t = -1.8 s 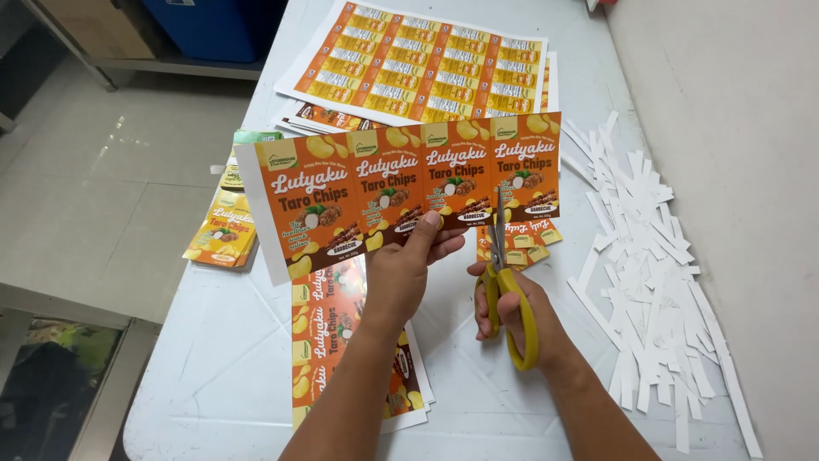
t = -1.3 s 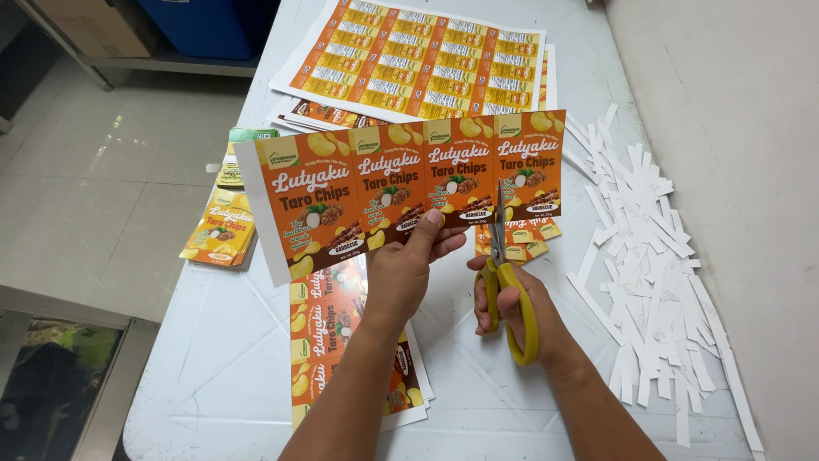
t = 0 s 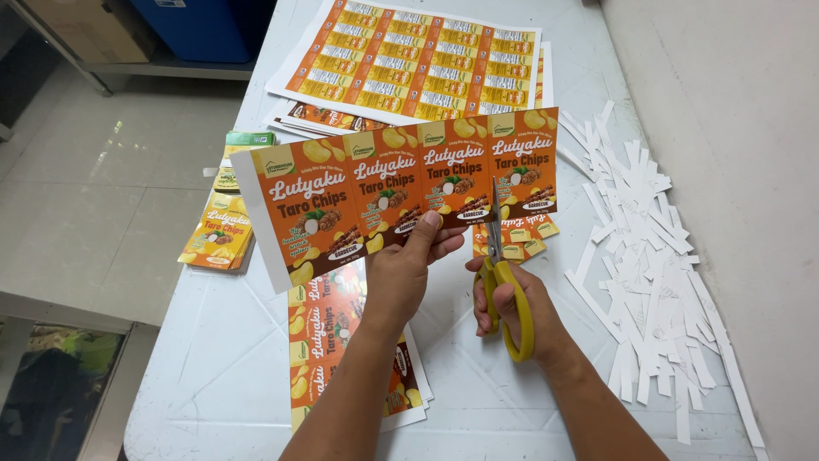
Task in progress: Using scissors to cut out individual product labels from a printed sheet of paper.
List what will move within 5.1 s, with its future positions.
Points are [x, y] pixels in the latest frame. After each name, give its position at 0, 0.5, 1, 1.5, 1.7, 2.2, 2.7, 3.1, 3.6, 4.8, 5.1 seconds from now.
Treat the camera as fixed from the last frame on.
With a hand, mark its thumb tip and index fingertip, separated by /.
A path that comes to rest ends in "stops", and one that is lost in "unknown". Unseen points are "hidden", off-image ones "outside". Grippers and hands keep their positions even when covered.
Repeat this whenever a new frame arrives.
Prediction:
yellow-handled scissors: [496, 266] [497, 266] [498, 265] [506, 264] [506, 264] [506, 263] [506, 262] [530, 258] [532, 257] [534, 252] [536, 248]
orange label strip with white margin: [399, 191] [399, 190] [399, 191] [417, 195] [417, 196] [417, 198] [417, 197] [450, 207] stops
left hand: [431, 224]/[439, 222] [431, 223]/[440, 223] [432, 222]/[441, 222] [441, 223]/[456, 231] [443, 222]/[460, 231] [445, 219]/[463, 231] [444, 221]/[462, 229] [470, 236]/[486, 252] stops
right hand: [507, 286]/[467, 269] [498, 285]/[469, 272] [489, 283]/[472, 272] [509, 279]/[474, 265] [509, 280]/[476, 265] [502, 281]/[476, 266] [497, 280]/[478, 269] [540, 269]/[501, 287] [536, 263]/[506, 283] [539, 257]/[508, 283] [540, 248]/[511, 279]

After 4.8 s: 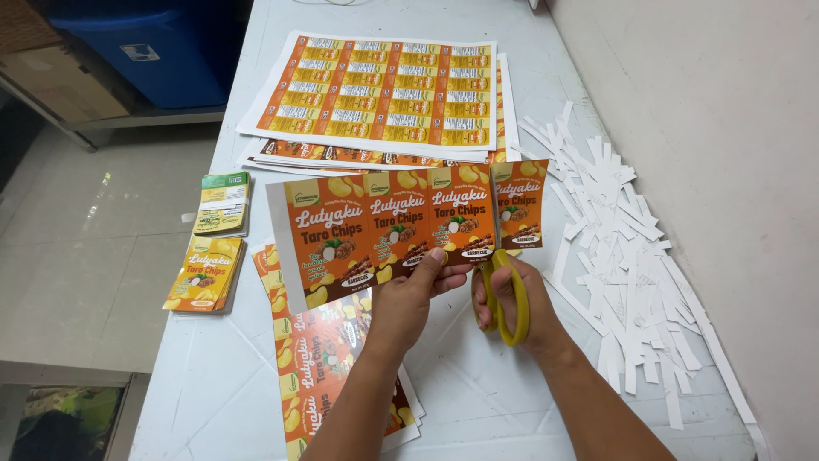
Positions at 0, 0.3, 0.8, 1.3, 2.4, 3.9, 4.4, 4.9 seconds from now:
yellow-handled scissors: [498, 259] [500, 254] [497, 251] [496, 248] [438, 295] [445, 284] stops
orange label strip with white margin: [409, 228] [411, 228] [401, 229] [382, 222] [365, 200] [392, 205] stops
orange taro chips label: [518, 205] [519, 205] [517, 206] [504, 168] stops
left hand: [437, 251]/[456, 264] [439, 252]/[460, 266] [440, 250]/[459, 265] [427, 250]/[431, 261] [377, 230]/[404, 237] [405, 246]/[417, 246] stops
right hand: [500, 263]/[479, 291] [502, 254]/[483, 287] [491, 249]/[482, 279] [476, 250]/[477, 268] [445, 318]/[414, 299] [449, 295]/[431, 318] [451, 296]/[433, 318] [444, 299]/[441, 315]

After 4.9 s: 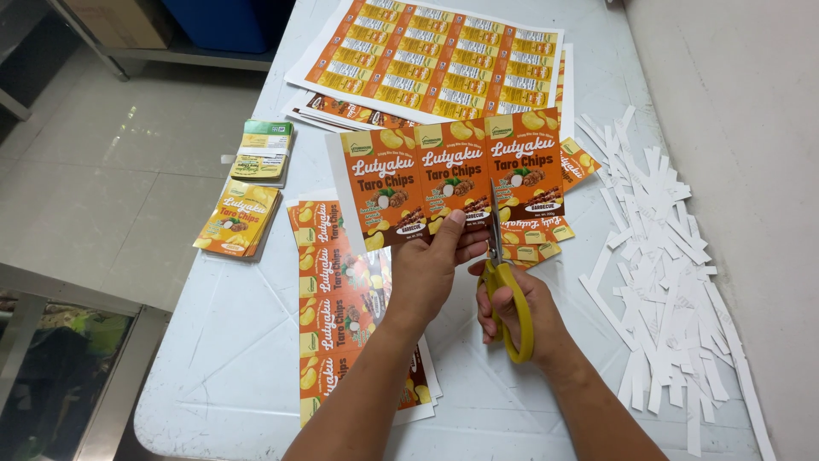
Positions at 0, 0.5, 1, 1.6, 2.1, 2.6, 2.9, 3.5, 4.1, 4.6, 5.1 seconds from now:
yellow-handled scissors: [499, 269] [498, 269] [508, 269] [521, 263] [520, 262] [529, 261] [534, 258] [534, 258] [542, 256] [527, 254] [535, 246]
orange label strip with white margin: [448, 178] [447, 176] [461, 185] [473, 192] [474, 191] [486, 201] [490, 202] [489, 203] [472, 207] [461, 212] [459, 204]
orange taro chips label: hidden hidden [539, 178] [556, 188] [555, 187] [567, 204] [571, 204] [569, 203] [572, 210] [549, 222] [549, 222]
left hand: [460, 220]/[469, 222] [460, 221]/[469, 223] [468, 233]/[463, 233] [480, 242]/[468, 236] [481, 243]/[470, 236] [487, 250]/[471, 240] [492, 251]/[474, 239] [491, 249]/[477, 236] [502, 252]/[485, 240] [500, 245]/[467, 241] [496, 238]/[464, 229]
right hand: [497, 284]/[481, 301] [493, 286]/[483, 296] [519, 280]/[477, 280] [522, 277]/[496, 292] [516, 276]/[498, 288] [536, 271]/[501, 293] [537, 268]/[504, 293] [529, 267]/[511, 288] [546, 258]/[515, 287] [525, 241]/[507, 288] [513, 252]/[510, 267]

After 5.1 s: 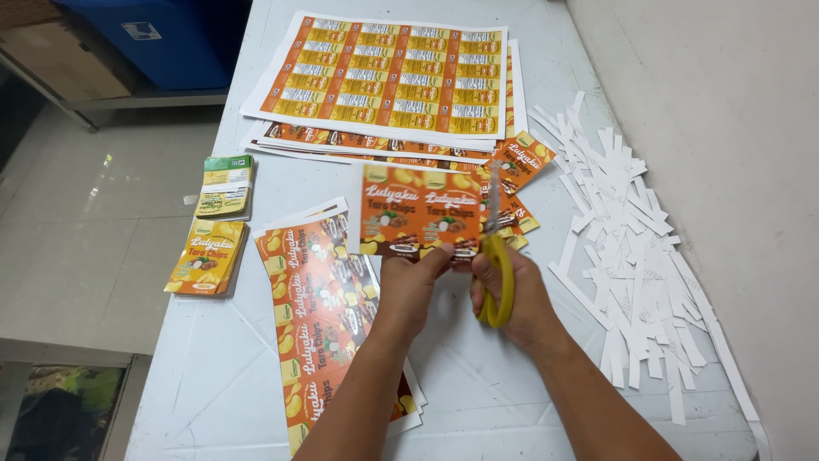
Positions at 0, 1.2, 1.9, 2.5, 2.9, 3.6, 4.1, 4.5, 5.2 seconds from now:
yellow-handled scissors: [491, 243] [453, 277] [454, 276] [453, 274] [454, 274] [458, 274] [456, 273] [462, 272] [467, 269]
orange label strip with white margin: [416, 213] [419, 184] [422, 187] [421, 184] [421, 184] [420, 184] [419, 184] [416, 181] [438, 197]
orange taro chips label: hidden hidden hidden hidden hidden hidden hidden [445, 164] [470, 188]
left hand: [454, 241]/[427, 236] [417, 224]/[418, 223] [422, 221]/[421, 225] [421, 221]/[420, 223] [423, 221]/[420, 223] [423, 222]/[416, 221] [423, 220]/[417, 223] [386, 208]/[381, 198] [416, 230]/[405, 218]
right hand: [471, 253]/[472, 267] [462, 300]/[428, 284] [461, 293]/[430, 288] [457, 295]/[432, 288] [458, 294]/[432, 285] [454, 296]/[435, 282] [453, 297]/[437, 284] [451, 298]/[446, 280] [464, 285]/[444, 278]

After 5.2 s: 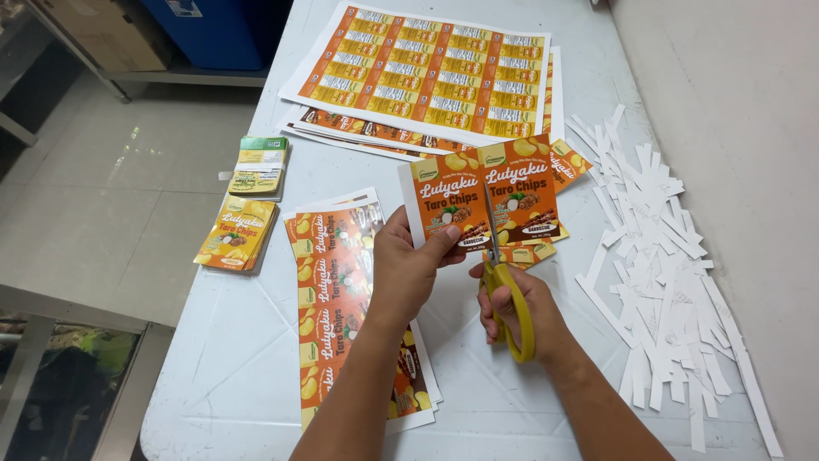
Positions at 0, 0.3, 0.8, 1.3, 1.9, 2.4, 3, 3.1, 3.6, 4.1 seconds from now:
yellow-handled scissors: [498, 271] [497, 270] [498, 271] [509, 269] [507, 268] [511, 264] [509, 263] [510, 263] [525, 247] [564, 235]
orange label strip with white margin: [479, 196] [477, 197] [476, 196] [469, 217] [465, 217] [468, 226] [468, 227] [468, 227] [450, 215] [490, 288]
orange taro chips label: [520, 190] [518, 190] [517, 189] [532, 210] [529, 209] [531, 214] [527, 213] [514, 188] stops
left hand: [453, 227]/[442, 214] [452, 227]/[442, 213] [453, 228]/[442, 215] [468, 243]/[456, 224] [466, 244]/[456, 224] [473, 250]/[462, 232] [473, 252]/[461, 233] [472, 251]/[461, 234] [443, 234]/[444, 216] [453, 296]/[479, 260]
right hand: [496, 287]/[471, 279] [491, 286]/[471, 279] [492, 290]/[472, 279] [507, 275]/[485, 298] [497, 279]/[487, 289] [507, 265]/[488, 295] [496, 258]/[493, 295] [494, 258]/[492, 294] [518, 249]/[499, 259] [527, 251]/[534, 237]

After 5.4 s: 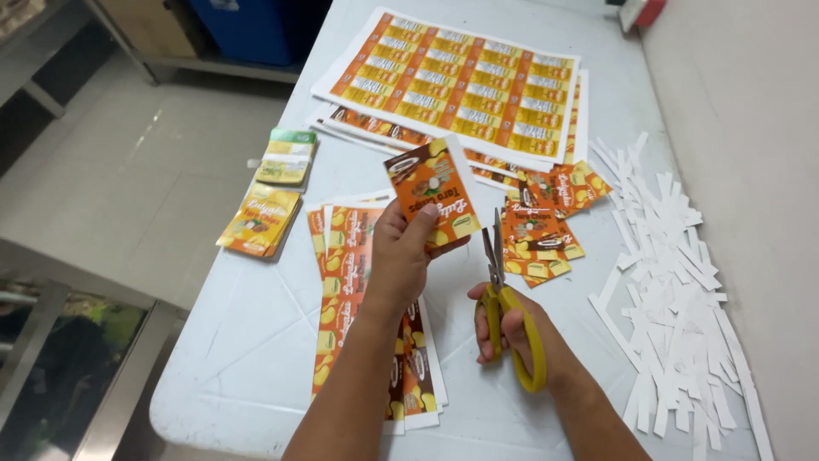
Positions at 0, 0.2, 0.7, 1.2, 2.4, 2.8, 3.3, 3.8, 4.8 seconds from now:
yellow-handled scissors: [500, 295] [497, 296] [497, 297] [497, 295] [499, 294] [498, 293] [503, 292] [506, 290] [515, 287]
orange label strip with white margin: [433, 195] [440, 201] [452, 205] [453, 205] [449, 205] [449, 206] [461, 215] [467, 217] [477, 227]
left hand: [434, 206]/[436, 197] [440, 212]/[442, 214] [448, 218]/[453, 209] [446, 218]/[450, 204] [448, 217]/[452, 205] [446, 218]/[451, 206] [460, 225]/[464, 213] [463, 229]/[469, 215] [464, 227]/[470, 230]
right hand: [517, 316]/[469, 300] [509, 321]/[469, 302] [510, 317]/[471, 302] [508, 313]/[474, 302] [500, 317]/[477, 303] [497, 317]/[478, 303] [510, 308]/[478, 301] [509, 309]/[480, 299] [518, 303]/[484, 296]

